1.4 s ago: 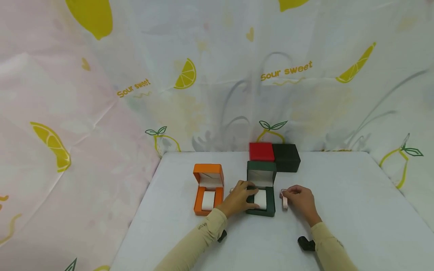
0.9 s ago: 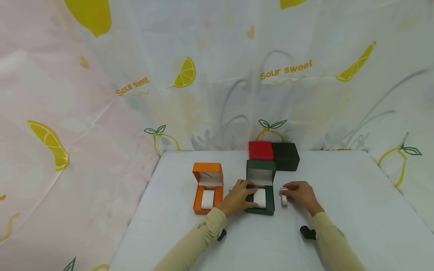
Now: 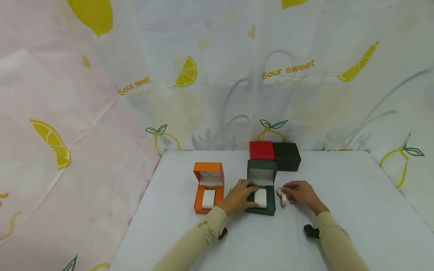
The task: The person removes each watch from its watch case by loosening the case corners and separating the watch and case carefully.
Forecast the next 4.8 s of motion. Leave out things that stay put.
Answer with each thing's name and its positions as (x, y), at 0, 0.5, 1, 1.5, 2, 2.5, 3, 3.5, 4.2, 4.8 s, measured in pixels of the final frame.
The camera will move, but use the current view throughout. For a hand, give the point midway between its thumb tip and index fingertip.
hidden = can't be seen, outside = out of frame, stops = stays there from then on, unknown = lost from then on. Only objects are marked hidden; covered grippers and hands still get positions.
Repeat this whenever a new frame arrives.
red watch box: (262, 151) (262, 151) (262, 151) (262, 151) (260, 151) (260, 151) (260, 151) (259, 145) (244, 150) (206, 221)
left hand: (256, 198) (257, 198) (253, 194) (246, 196) (252, 210) (257, 205) (254, 206) (253, 207) (221, 193) (193, 223)
right hand: (280, 190) (282, 183) (272, 158) (261, 151) (260, 151) (260, 151) (261, 151) (259, 145) (245, 151) (204, 223)

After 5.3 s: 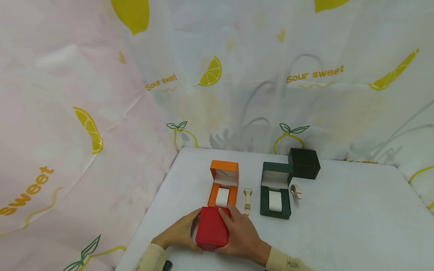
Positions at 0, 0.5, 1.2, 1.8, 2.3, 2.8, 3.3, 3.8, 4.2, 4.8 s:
red watch box: (213, 227) (213, 227) (213, 227) (214, 228) (216, 223) (216, 223) (216, 222) (217, 222) (216, 222) (215, 213)
left hand: (203, 230) (203, 230) (202, 227) (202, 229) (201, 229) (204, 230) (211, 230) stops
right hand: (212, 230) (211, 230) (210, 224) (213, 214) (221, 204) (227, 204) (229, 207) (228, 207) (229, 205) (216, 231)

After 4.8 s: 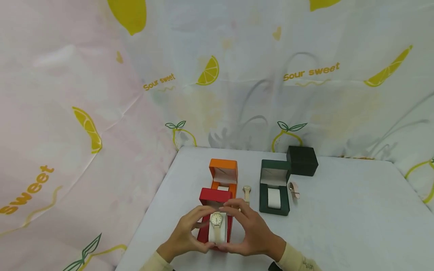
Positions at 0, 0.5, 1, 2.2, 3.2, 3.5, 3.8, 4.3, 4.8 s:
cream strap watch: (216, 224) (221, 224) (226, 226) (223, 228) (225, 225) (231, 227) (237, 225) (243, 227) (244, 227)
white watch cushion: (217, 229) (223, 229) (226, 233) (222, 233) (221, 231) (219, 233) (218, 231) (216, 232) (213, 228)
right hand: (216, 228) (214, 227) (218, 233) (217, 235) (215, 234) (219, 235) (223, 223) (234, 229) (237, 230)

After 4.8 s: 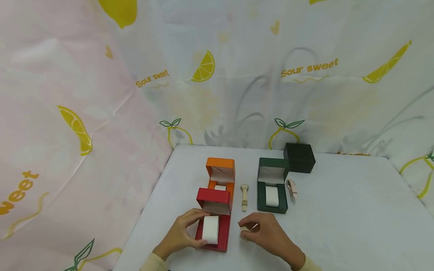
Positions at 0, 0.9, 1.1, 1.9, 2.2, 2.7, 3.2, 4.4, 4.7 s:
cream strap watch: (244, 230) (244, 233) (245, 234) (243, 234) (243, 234) (242, 239) (241, 240) (242, 236) (242, 236)
right hand: (236, 231) (238, 222) (240, 223) (239, 224) (236, 226) (235, 227) (233, 226) (260, 205) (280, 181)

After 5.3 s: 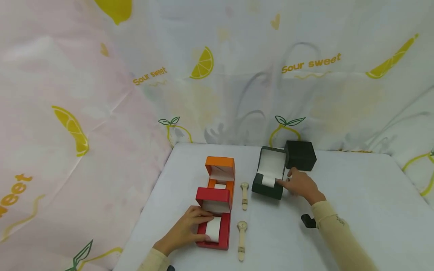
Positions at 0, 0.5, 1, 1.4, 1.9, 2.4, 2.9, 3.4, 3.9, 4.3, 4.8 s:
pink watch: (292, 186) (292, 186) (292, 186) (293, 188) (293, 190) (298, 187) (290, 193) (288, 199) (287, 194) (292, 195) (291, 204)
green watch box: (270, 173) (268, 182) stops
left hand: (209, 230) (209, 230) (209, 230) (208, 230) (213, 232) (213, 234) stops
right hand: (279, 180) (277, 190) (273, 204) (283, 190) (287, 181) (286, 176) (286, 178) (286, 186) (286, 180) (291, 183) (286, 195)

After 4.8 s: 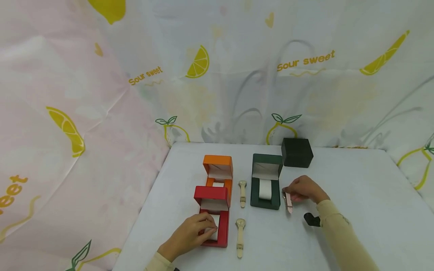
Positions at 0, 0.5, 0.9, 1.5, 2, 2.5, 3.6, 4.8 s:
pink watch: (288, 201) (292, 195) (288, 189) (288, 188) (298, 190) (295, 188) (286, 188) (284, 189)
left hand: (212, 234) (212, 235) (232, 237) (282, 198) (298, 199) (295, 202) (286, 203) (285, 202)
right hand: (284, 192) (286, 183) (286, 181) (286, 178) (292, 180) (292, 180) (283, 186) (282, 187)

